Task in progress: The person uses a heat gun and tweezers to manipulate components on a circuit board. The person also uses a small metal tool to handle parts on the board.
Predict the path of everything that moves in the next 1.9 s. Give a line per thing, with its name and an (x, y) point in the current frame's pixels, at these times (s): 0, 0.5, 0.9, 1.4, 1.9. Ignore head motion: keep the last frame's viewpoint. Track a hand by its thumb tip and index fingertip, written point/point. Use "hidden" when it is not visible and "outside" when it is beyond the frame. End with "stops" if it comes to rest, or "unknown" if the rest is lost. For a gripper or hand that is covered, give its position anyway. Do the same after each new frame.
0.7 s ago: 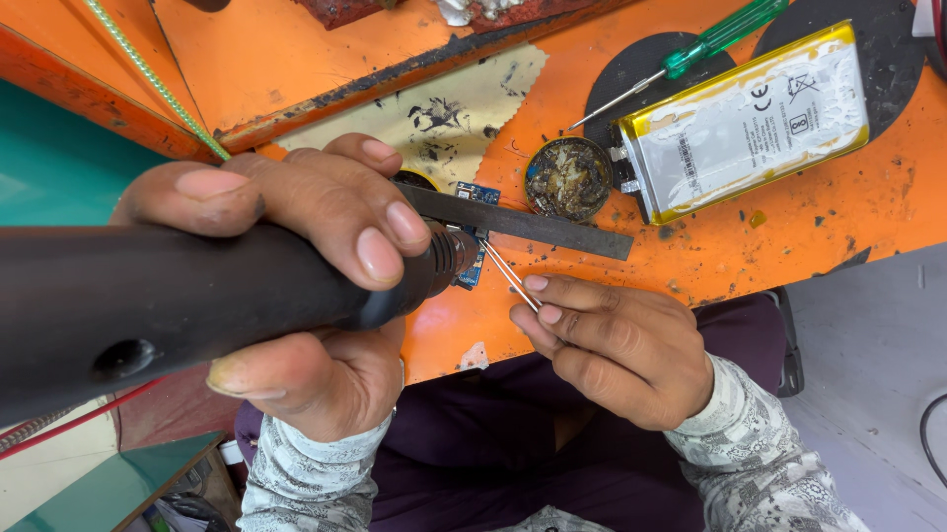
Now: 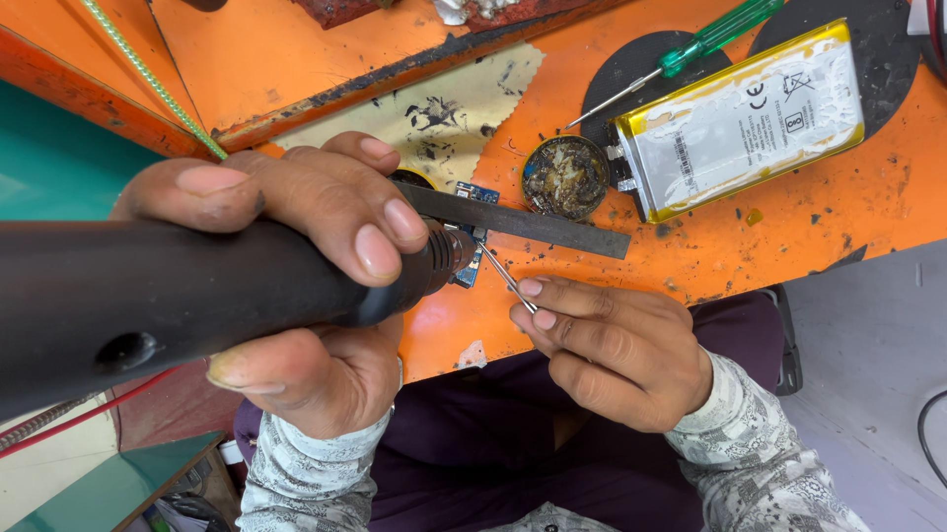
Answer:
left hand: (245, 383)/(235, 184) (240, 382)/(236, 194) (247, 381)/(232, 181) (251, 387)/(235, 184) (266, 379)/(250, 178)
right hand: (545, 337)/(556, 341) (546, 344)/(559, 344) (545, 341)/(558, 344) (520, 327)/(565, 355) (526, 330)/(561, 355)

